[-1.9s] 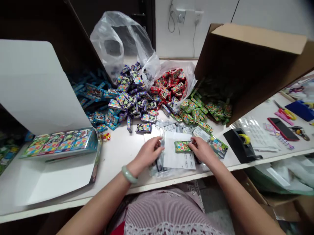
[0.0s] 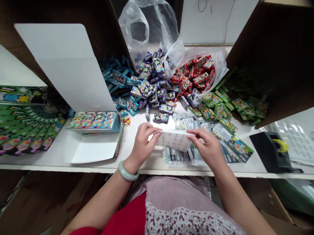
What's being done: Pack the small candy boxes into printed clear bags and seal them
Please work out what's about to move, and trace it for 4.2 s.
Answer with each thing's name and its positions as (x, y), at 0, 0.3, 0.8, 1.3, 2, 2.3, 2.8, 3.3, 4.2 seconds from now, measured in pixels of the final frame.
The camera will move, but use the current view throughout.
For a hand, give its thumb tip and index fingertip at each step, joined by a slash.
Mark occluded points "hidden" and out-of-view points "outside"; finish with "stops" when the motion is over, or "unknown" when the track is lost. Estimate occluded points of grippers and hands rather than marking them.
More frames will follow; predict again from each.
white sticker sheet: (175, 140) (175, 153) (176, 149) (176, 157) (172, 153) (172, 155) (175, 155) (174, 158) (173, 157)
left hand: (159, 133)/(162, 131) (162, 136)/(161, 135) (163, 138)/(160, 141) (164, 140)/(162, 146) (165, 141)/(164, 144) (168, 143)/(168, 145) (168, 144)/(169, 145) (169, 145)/(168, 148) (167, 142)/(164, 142)
right hand: (189, 136)/(187, 134) (190, 135)/(189, 136) (190, 140)/(192, 144) (187, 142)/(190, 146) (184, 147)/(185, 145) (181, 146)/(185, 150) (182, 147)/(184, 147) (179, 147)/(179, 143) (183, 147)/(182, 135)

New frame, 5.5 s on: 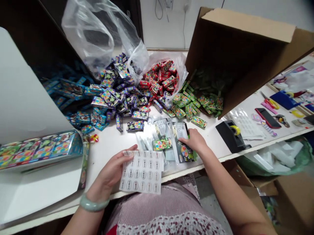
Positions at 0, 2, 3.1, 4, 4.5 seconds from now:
white sticker sheet: (142, 172) (166, 146) (191, 146) stops
small green candy box: (162, 144) hidden (133, 157) (108, 163) (190, 142)
stack of printed clear bags: (183, 142) hidden (159, 147) (139, 154) (148, 151)
left hand: (135, 157)/(137, 147) (154, 138)/(155, 136) (131, 153)/(124, 141) (109, 159)/(105, 156) (140, 154)/(133, 143)

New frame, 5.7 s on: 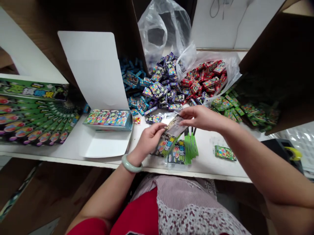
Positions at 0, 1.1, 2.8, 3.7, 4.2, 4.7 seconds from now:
printed clear bag: (169, 136) (176, 133) hidden (186, 151) (181, 161) (185, 160)
left hand: (164, 130)/(167, 128) (172, 140)/(173, 136) unknown
right hand: (177, 125)/(179, 124) (182, 137)/(186, 136) (190, 140)/(192, 136) (186, 135)/(190, 134) (191, 142)/(188, 142) (194, 141)/(193, 139)

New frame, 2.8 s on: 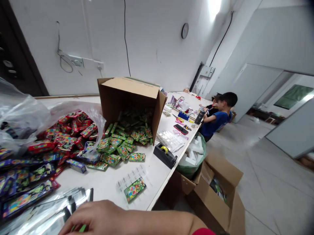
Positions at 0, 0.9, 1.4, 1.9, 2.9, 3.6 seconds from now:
right hand: outside outside outside outside (144, 172)/(143, 173) outside

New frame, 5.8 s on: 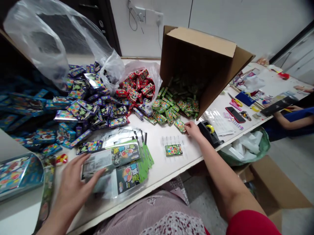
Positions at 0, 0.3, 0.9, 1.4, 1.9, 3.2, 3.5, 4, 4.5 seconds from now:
printed clear bag: (112, 159) (116, 156) (112, 155) (114, 160) (116, 168) (99, 164) (95, 162) (102, 167) (96, 173)
small green candy box: (181, 126) (180, 127) (182, 124) (142, 149) (137, 157) hidden hidden hidden hidden
small red candy box: hidden hidden hidden hidden hidden (132, 106) (127, 120) (146, 134) (135, 150)
left hand: (102, 167)/(93, 153) (121, 163)/(117, 143) (115, 165)/(107, 141) (114, 177)/(107, 148) (116, 185)/(110, 153) (100, 180)/(85, 155) (99, 177)/(84, 153) (104, 183)/(93, 156) (100, 189)/(87, 161)
right hand: (184, 125)/(185, 125) (184, 126)/(186, 127) (181, 128)/(180, 118) (150, 158)/(135, 147) (149, 161)/(130, 153) (130, 112)/(129, 103) (127, 129)/(124, 119) (152, 127)/(138, 125) (137, 163)/(137, 148)

